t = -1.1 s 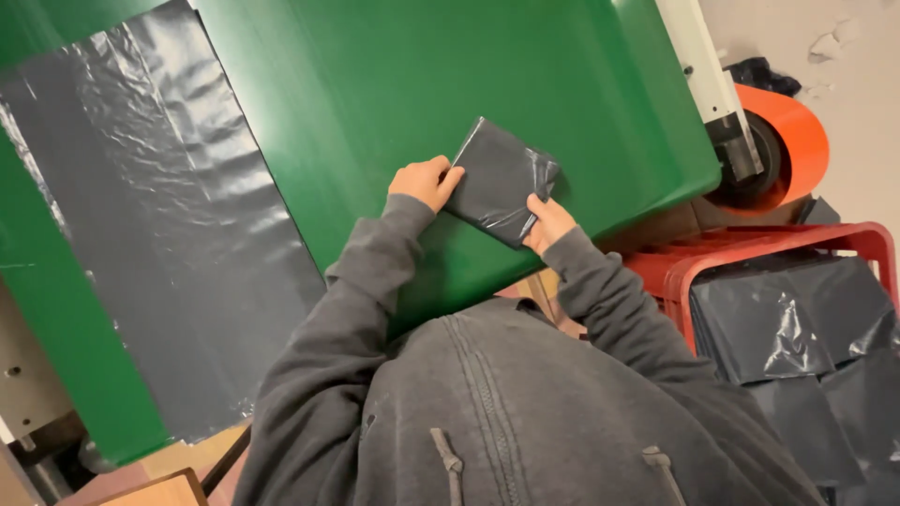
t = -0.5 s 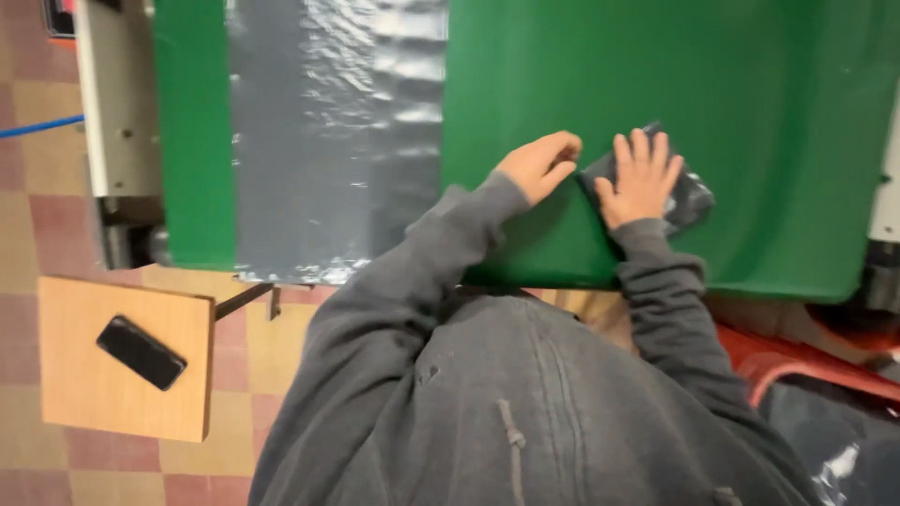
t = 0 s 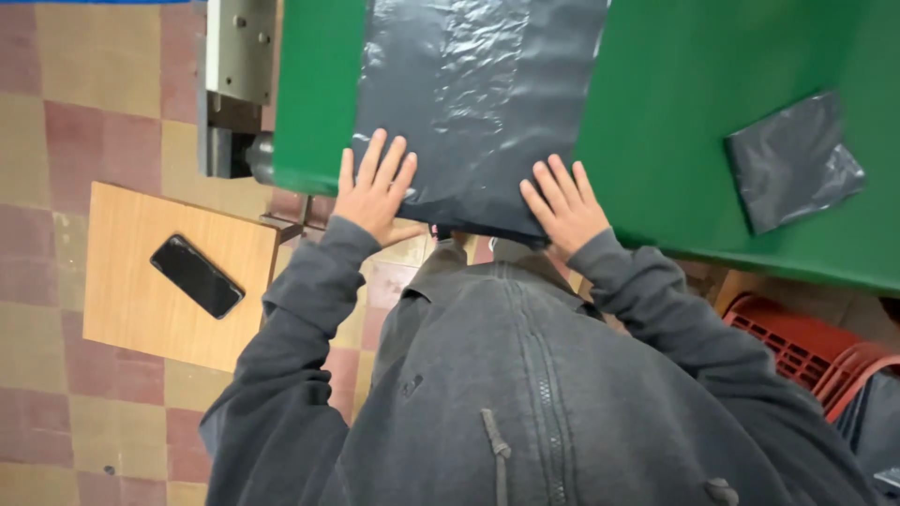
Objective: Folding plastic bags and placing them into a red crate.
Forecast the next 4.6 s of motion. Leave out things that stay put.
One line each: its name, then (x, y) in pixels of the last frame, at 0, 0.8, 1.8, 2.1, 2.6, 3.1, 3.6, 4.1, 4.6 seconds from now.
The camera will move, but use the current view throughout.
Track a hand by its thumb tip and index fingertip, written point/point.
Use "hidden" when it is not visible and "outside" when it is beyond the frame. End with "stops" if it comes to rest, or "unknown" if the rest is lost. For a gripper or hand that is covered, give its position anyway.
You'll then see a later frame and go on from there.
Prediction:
dark gray plastic bag: (475, 91) (461, 88) outside outside outside (529, 57) (541, 41) (812, 154) (796, 170)
left hand: (428, 230)/(415, 154) (414, 257)/(401, 214) outside outside (426, 28)/outside (498, 46)/(490, 79) outside (791, 96)/(779, 74) (791, 126)/(789, 94)
right hand: (542, 224)/(521, 180) (510, 232)/(506, 227) outside outside (588, 6)/outside (507, 130)/(483, 120) (550, 72)/(546, 69) (842, 178)/(849, 184) (827, 180)/(840, 191)

